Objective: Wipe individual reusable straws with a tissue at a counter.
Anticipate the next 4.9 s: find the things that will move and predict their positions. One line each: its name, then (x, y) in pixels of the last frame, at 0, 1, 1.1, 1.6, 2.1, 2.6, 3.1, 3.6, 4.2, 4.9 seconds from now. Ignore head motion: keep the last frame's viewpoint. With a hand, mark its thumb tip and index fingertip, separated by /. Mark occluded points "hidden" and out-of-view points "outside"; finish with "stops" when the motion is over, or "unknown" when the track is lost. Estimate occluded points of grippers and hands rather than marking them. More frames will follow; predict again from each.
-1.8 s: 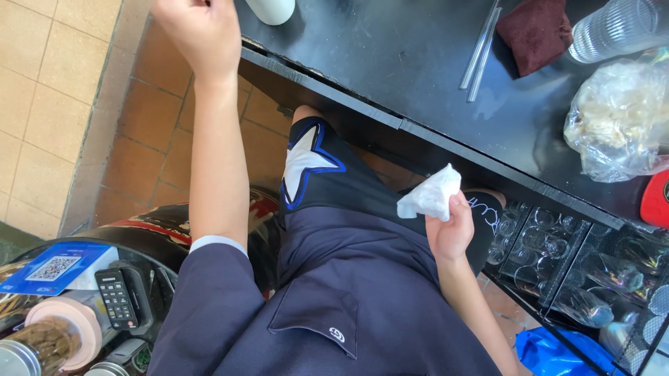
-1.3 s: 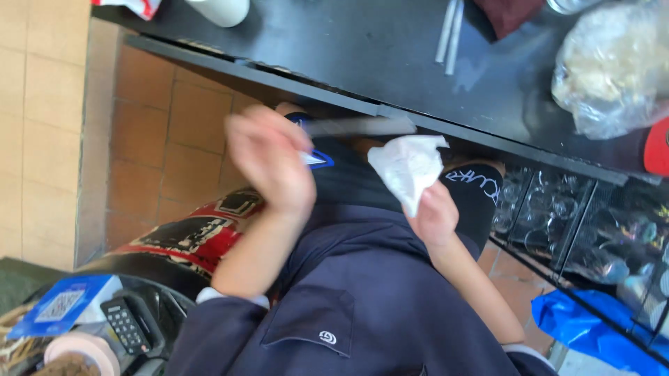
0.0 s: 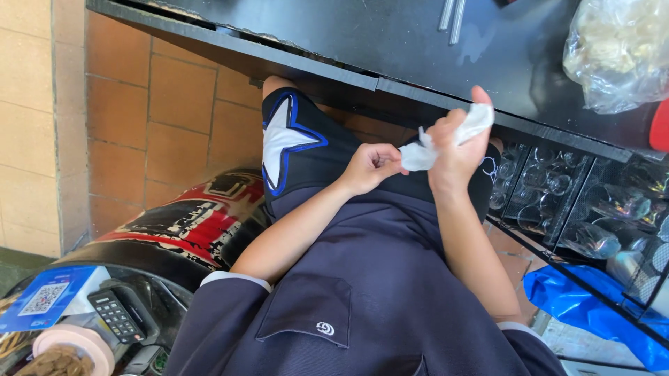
white tissue: (444, 139) (399, 153) (402, 153) (386, 163) (382, 166) (378, 153) (396, 180) (380, 163) (382, 161) (385, 165)
clear glass straw: (434, 141) (421, 143) (427, 144) (381, 147) (378, 149) (378, 142) (379, 152) (371, 143) (378, 144) hidden
left hand: (401, 167)/(403, 167) (397, 166)/(400, 154) (395, 168)/(399, 155) (373, 134)/(380, 119) (359, 123)/(359, 110) (372, 133)/(377, 126) (354, 119)/(366, 112) (350, 117)/(354, 114) (373, 130)/(378, 127) (378, 135)/(385, 132)
right hand: (447, 118)/(472, 95) (417, 142)/(402, 148) (420, 144)/(405, 153) (394, 153)/(379, 166) (383, 159)/(374, 166) (375, 141)/(376, 147) (391, 160)/(383, 177) (378, 151)/(372, 160) (383, 146)/(371, 154) (383, 142)/(374, 157)

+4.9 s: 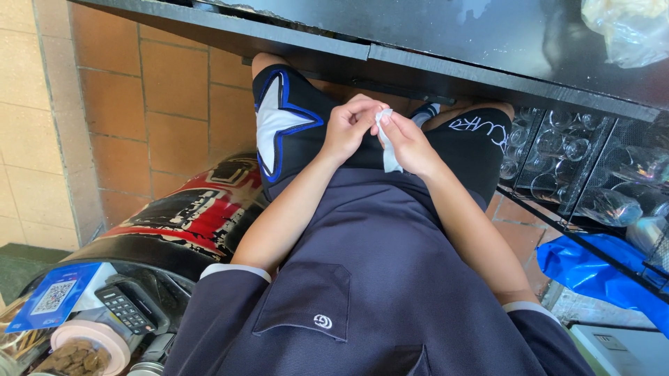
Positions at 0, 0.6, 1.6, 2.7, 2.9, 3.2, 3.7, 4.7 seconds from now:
white tissue: (387, 143) (386, 144) (382, 141) (390, 158) (391, 156) (389, 144) (387, 155) (410, 160)
clear glass straw: hidden hidden hidden (369, 121) (377, 124) (376, 123) (374, 123) (384, 132)
left hand: (378, 111)/(385, 107) (371, 105)/(376, 103) (372, 106)/(380, 106) (340, 81)/(352, 80) (358, 90)/(367, 88) (376, 106)/(383, 106) (353, 90)/(364, 91) (364, 100)/(357, 122)
right hand: (384, 118)/(375, 135) (379, 119)/(370, 136) (378, 113)/(368, 130) (381, 133)/(372, 150) (383, 131)/(373, 147) (383, 116)/(374, 131) (378, 129)/(367, 144) (403, 145)/(395, 159)

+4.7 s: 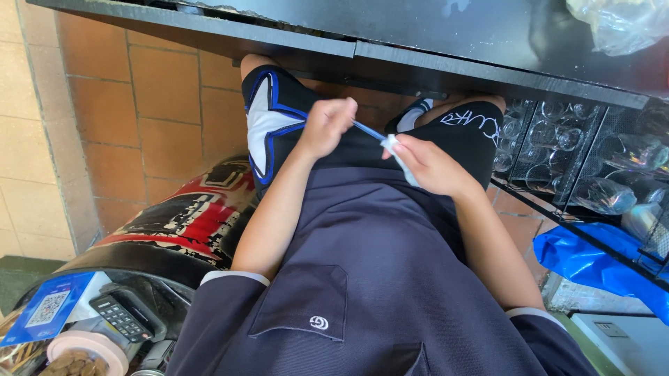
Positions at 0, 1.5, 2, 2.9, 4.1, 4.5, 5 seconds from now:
white tissue: (401, 161) (452, 121) (411, 136) (442, 121) (392, 148) (377, 168) (381, 165)
clear glass straw: (374, 134) (435, 133) (449, 109) (448, 115) (397, 114) (366, 144) (381, 162)
left hand: (353, 103)/(348, 125) (409, 151)/(413, 160) (400, 147)/(403, 155) (406, 147)/(404, 160) (371, 113)/(378, 99) (349, 98)/(353, 83) (367, 129)/(370, 122)
right hand: (393, 146)/(387, 160) (511, 96)/(472, 106) (432, 121)/(404, 125) (473, 108)/(439, 103) (393, 134)/(378, 146) (371, 156)/(364, 175) (376, 152)/(367, 173)

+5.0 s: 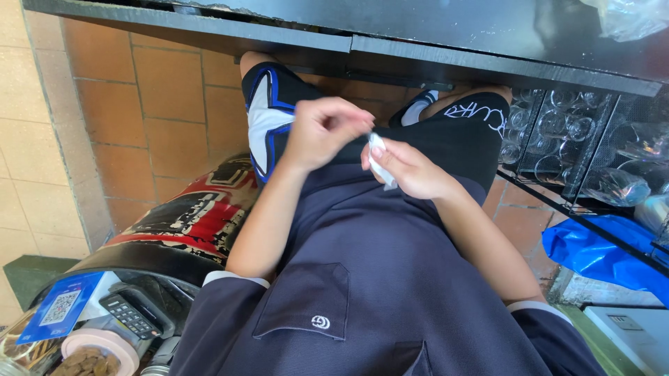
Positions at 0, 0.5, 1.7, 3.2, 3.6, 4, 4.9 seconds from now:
white tissue: (380, 161) (388, 168) (380, 157) (417, 148) (419, 117) (418, 118) (400, 135)
clear glass straw: (379, 158) (365, 138) (378, 152) (359, 119) (384, 73) (431, 101) (426, 107)
left hand: (365, 125)/(367, 117) (332, 104)/(334, 91) (368, 125)/(370, 122) (311, 91)/(308, 116) (358, 118)/(365, 139) (402, 145)/(397, 157) (391, 142)/(396, 159)
right hand: (375, 148)/(366, 169) (381, 151)/(373, 175) (377, 145)/(364, 162) (420, 134)/(402, 154) (456, 100)/(433, 63) (424, 120)/(403, 82) (409, 119)/(416, 128)

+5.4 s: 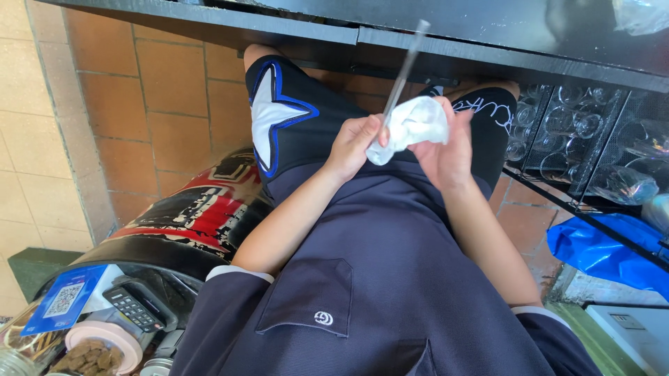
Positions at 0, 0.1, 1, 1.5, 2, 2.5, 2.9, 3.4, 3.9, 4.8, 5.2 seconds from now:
white tissue: (413, 125) (407, 131) (410, 123) (428, 97) (418, 100) (418, 108) (414, 117) (439, 104) (457, 91) (393, 126) (420, 129)
clear glass straw: (401, 79) (409, 83) (391, 68) (409, 84) (410, 83) (429, 89) (435, 93) (439, 102) (431, 110) (420, 104) (431, 119)
left hand: (371, 119)/(380, 148) (378, 121)/(384, 150) (377, 119)/(384, 137) (389, 131)/(393, 145) (389, 127)/(397, 139) (398, 131)/(404, 135) (397, 136)/(405, 133) (396, 130)/(400, 124) (392, 125)/(401, 128) (387, 128)/(389, 125) (399, 139)/(391, 134)
right hand: (471, 103)/(428, 107) (415, 127)/(411, 110) (427, 119)/(434, 97) (433, 107)/(440, 95) (410, 114)/(419, 101) (457, 112)/(422, 90) (431, 104)/(413, 104) (468, 84)/(445, 94) (501, 77)/(471, 80) (412, 109)/(391, 114) (446, 115)/(423, 116)

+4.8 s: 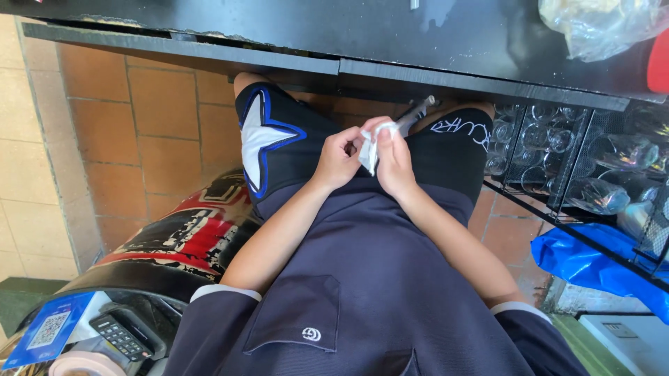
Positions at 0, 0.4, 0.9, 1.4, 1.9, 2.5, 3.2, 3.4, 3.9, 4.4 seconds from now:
white tissue: (372, 145) (396, 147) (417, 130) (377, 142) (391, 131) (367, 165) (371, 172) (376, 165) (370, 181) (369, 173)
clear glass straw: (397, 124) (407, 138) (407, 133) (397, 118) (398, 122) (364, 146) (351, 145) (384, 174) (335, 141) (369, 168)
left hand: (369, 147)/(370, 144) (380, 157)/(373, 153) (380, 154)/(378, 150) (371, 150)/(367, 147) (376, 152)/(374, 148) (341, 123)/(346, 96) (319, 108)/(319, 101) (363, 141)/(364, 135) (292, 106)/(293, 87) (351, 139)/(352, 133)
right hand: (388, 130)/(370, 135) (418, 135)/(399, 136) (436, 113)/(415, 116) (381, 125)/(368, 129) (408, 115)/(391, 124) (364, 148)/(360, 163) (361, 156)/(361, 175) (367, 148)/(361, 166) (361, 168)/(358, 185) (364, 156)/(356, 175)

